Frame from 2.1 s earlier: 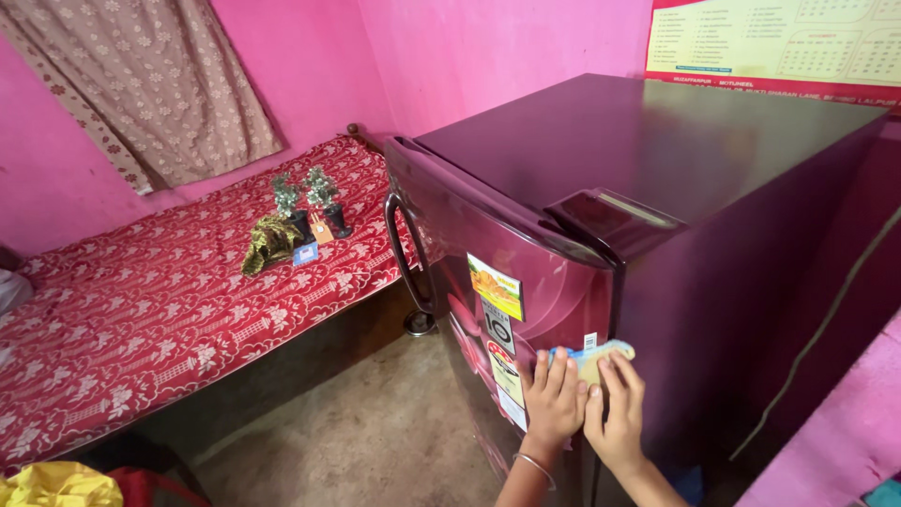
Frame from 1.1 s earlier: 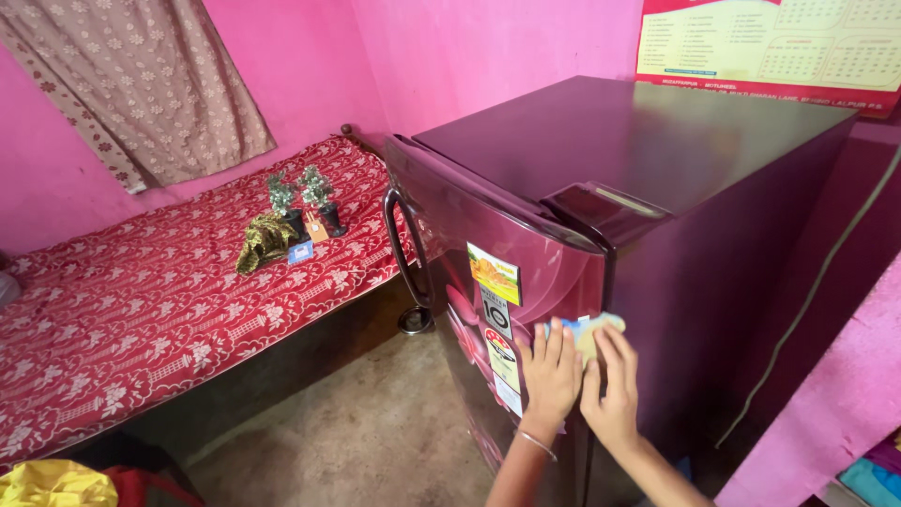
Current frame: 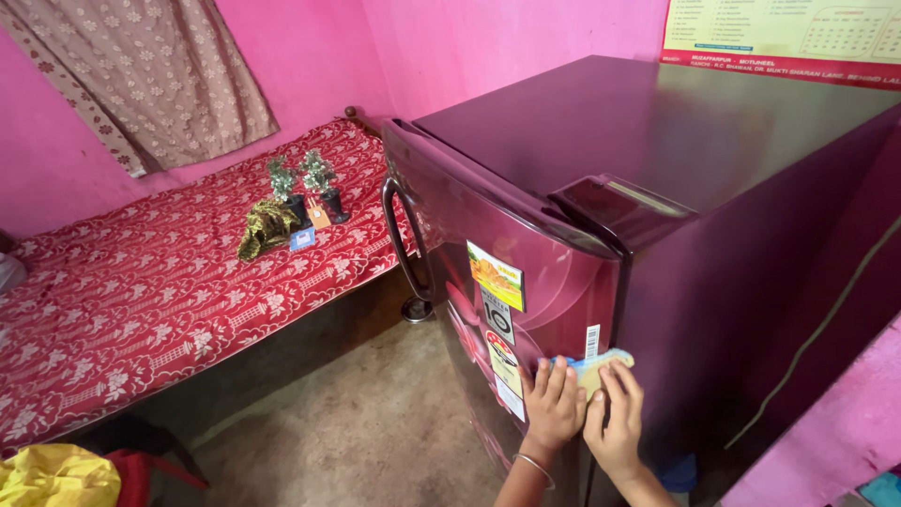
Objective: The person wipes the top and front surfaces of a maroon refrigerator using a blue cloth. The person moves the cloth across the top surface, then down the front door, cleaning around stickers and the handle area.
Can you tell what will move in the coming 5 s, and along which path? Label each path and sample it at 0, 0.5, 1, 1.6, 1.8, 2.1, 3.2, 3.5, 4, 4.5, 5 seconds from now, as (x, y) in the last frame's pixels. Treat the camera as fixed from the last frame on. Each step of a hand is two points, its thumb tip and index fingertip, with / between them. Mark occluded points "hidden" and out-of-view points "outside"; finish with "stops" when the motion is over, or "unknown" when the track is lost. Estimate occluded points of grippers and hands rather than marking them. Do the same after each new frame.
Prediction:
blue and yellow cloth: (591, 375) (603, 364) (697, 312) (635, 353) (687, 319) (696, 302) (703, 339) (763, 262) (749, 307) (804, 184) (753, 286)
left hand: (581, 389)/(570, 368) (598, 399)/(602, 371) (683, 263)/(680, 213) (678, 235)/(674, 190) (677, 239)/(671, 193) (681, 243)/(671, 196) (723, 247)/(767, 193) (759, 247)/(769, 192) (756, 243)/(765, 191) (809, 229)/(811, 172) (811, 227)/(805, 167)
right hand: (600, 392)/(607, 370) (609, 376)/(624, 357) (639, 289)/(693, 249) (646, 343)/(684, 316) (649, 273)/(703, 242) (707, 285)/(742, 268) (716, 325)/(743, 305) (728, 249)/(781, 220) (739, 306)/(764, 290) (772, 195)/(824, 162) (760, 271)/(786, 260)

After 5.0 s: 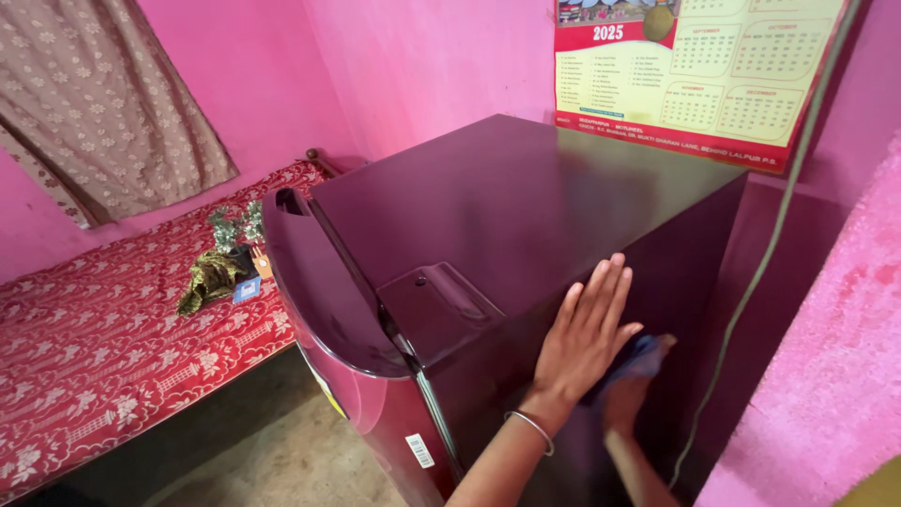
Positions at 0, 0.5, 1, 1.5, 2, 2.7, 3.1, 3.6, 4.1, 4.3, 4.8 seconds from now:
blue and yellow cloth: (633, 361) (695, 234) (684, 255) (708, 202) (694, 220) (653, 292) (682, 246) (696, 243) (658, 303) (668, 263) (680, 334)
left hand: (640, 323)/(623, 265) (641, 330)/(622, 268) (643, 333)/(624, 269) (643, 331)/(625, 268) (648, 337)/(634, 273) (652, 335)/(639, 268) (656, 338)/(638, 268) (654, 339)/(634, 268) (662, 344)/(643, 269) (661, 341)/(638, 267) (655, 336)/(631, 266)
right hand: (636, 347)/(665, 333) (698, 220)/(729, 195) (698, 245)/(722, 223) (706, 196)/(741, 176) (692, 209)/(724, 179) (604, 298)/(644, 259) (676, 230)/(711, 200) (699, 234)/(717, 216) (660, 338)/(643, 281) (685, 293)/(696, 247) (671, 315)/(698, 302)

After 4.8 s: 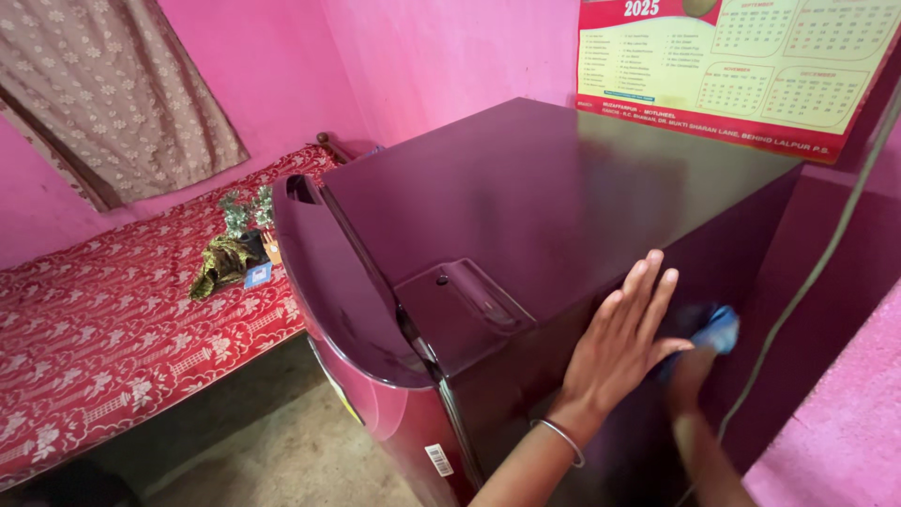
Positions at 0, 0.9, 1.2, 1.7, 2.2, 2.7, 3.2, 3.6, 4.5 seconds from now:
blue and yellow cloth: (711, 335) (754, 240) (733, 308) (651, 337) (485, 396) (499, 477) (573, 399) (622, 405) (663, 370)
left hand: (691, 342)/(669, 265) (693, 341)/(674, 262) (698, 340)/(677, 263) (689, 378)/(690, 313) (462, 427)/(438, 361) (442, 482)/(425, 431) (535, 498)/(542, 462) (552, 438)/(569, 397) (572, 425)/(568, 387)
right hand: (703, 315)/(732, 302) (754, 238)/(779, 216) (738, 293)/(733, 276) (595, 392)/(625, 359) (455, 415)/(531, 358) (482, 470)/(533, 438) (542, 431)/(574, 400) (611, 400)/(654, 383) (657, 362)/(691, 343)

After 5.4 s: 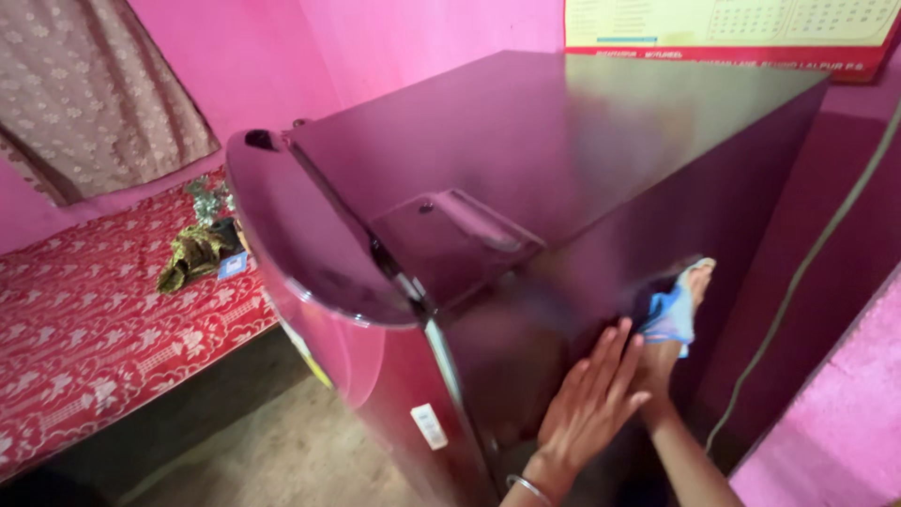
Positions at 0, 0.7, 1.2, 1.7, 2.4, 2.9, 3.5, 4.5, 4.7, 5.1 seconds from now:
blue and yellow cloth: (673, 314) (680, 365) (700, 286) (727, 308) (704, 273) (693, 304) (709, 300) (736, 228) (732, 276) (662, 362)
right hand: (674, 321)/(697, 294) (665, 356)/(673, 341) (705, 289)/(715, 267) (725, 287)/(723, 278) (693, 276)/(692, 257) (685, 309)/(684, 295) (697, 301)/(711, 282) (718, 229)/(750, 203) (724, 259)/(754, 242) (652, 358)/(686, 327)

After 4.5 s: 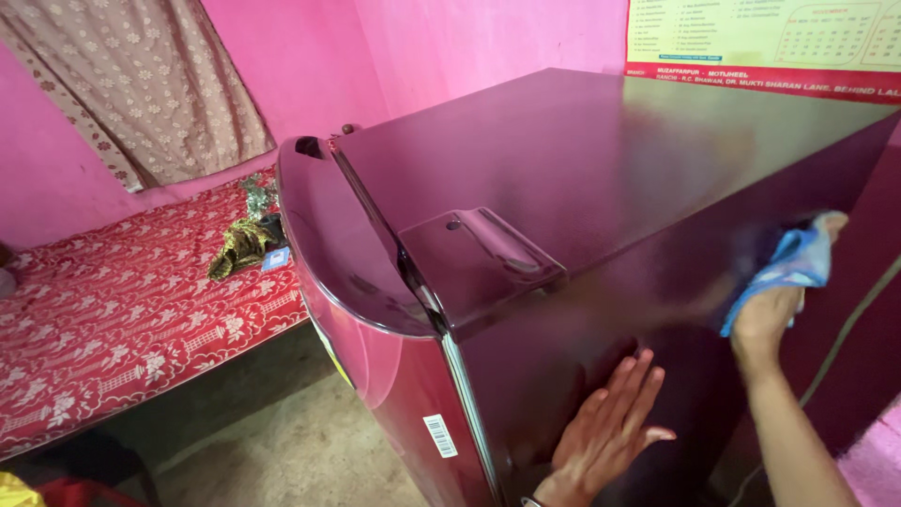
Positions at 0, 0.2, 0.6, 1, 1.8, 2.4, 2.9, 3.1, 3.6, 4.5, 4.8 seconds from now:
blue and yellow cloth: (791, 266) (783, 317) (697, 401) (628, 390) outside (447, 449) (468, 483) outside (472, 473) (491, 503) outside
left hand: (673, 431)/(657, 366) (674, 427)/(654, 364) (682, 426)/(661, 357) (622, 473)/(610, 415) outside outside/(432, 452) outside/(456, 498) outside outside/(445, 483) outside/(462, 500) outside
right hand: (771, 265)/(809, 240) (776, 298)/(811, 282) (686, 395)/(726, 366) (583, 396)/(635, 358) outside/(511, 472) (425, 449)/(428, 404) (464, 503)/(472, 472) outside (467, 506)/(464, 480) outside outside

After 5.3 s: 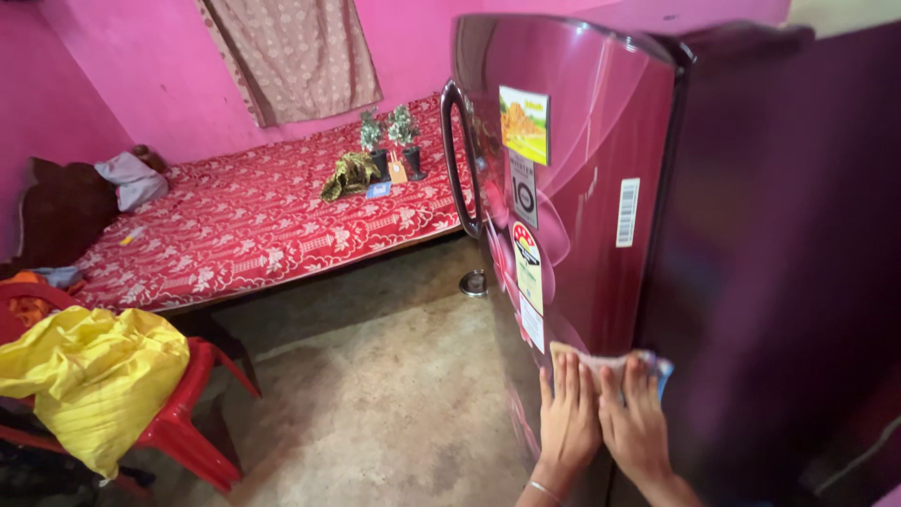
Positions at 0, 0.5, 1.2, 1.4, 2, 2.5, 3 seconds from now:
blue and yellow cloth: (607, 369) (614, 266) (594, 406) (591, 402) (615, 284) (603, 383) (607, 361)
left hand: (598, 401)/(581, 363) (608, 309)/(584, 267) (595, 434)/(572, 401) (597, 429)/(568, 393) (624, 321)/(597, 278) (611, 406)/(591, 372) (608, 388)/(591, 357)
right hand: (603, 401)/(609, 367) (613, 307)/(623, 266) (598, 433)/(599, 404) (602, 428)/(598, 400) (628, 319)/(631, 282) (614, 399)/(614, 378) (617, 390)/(620, 361)

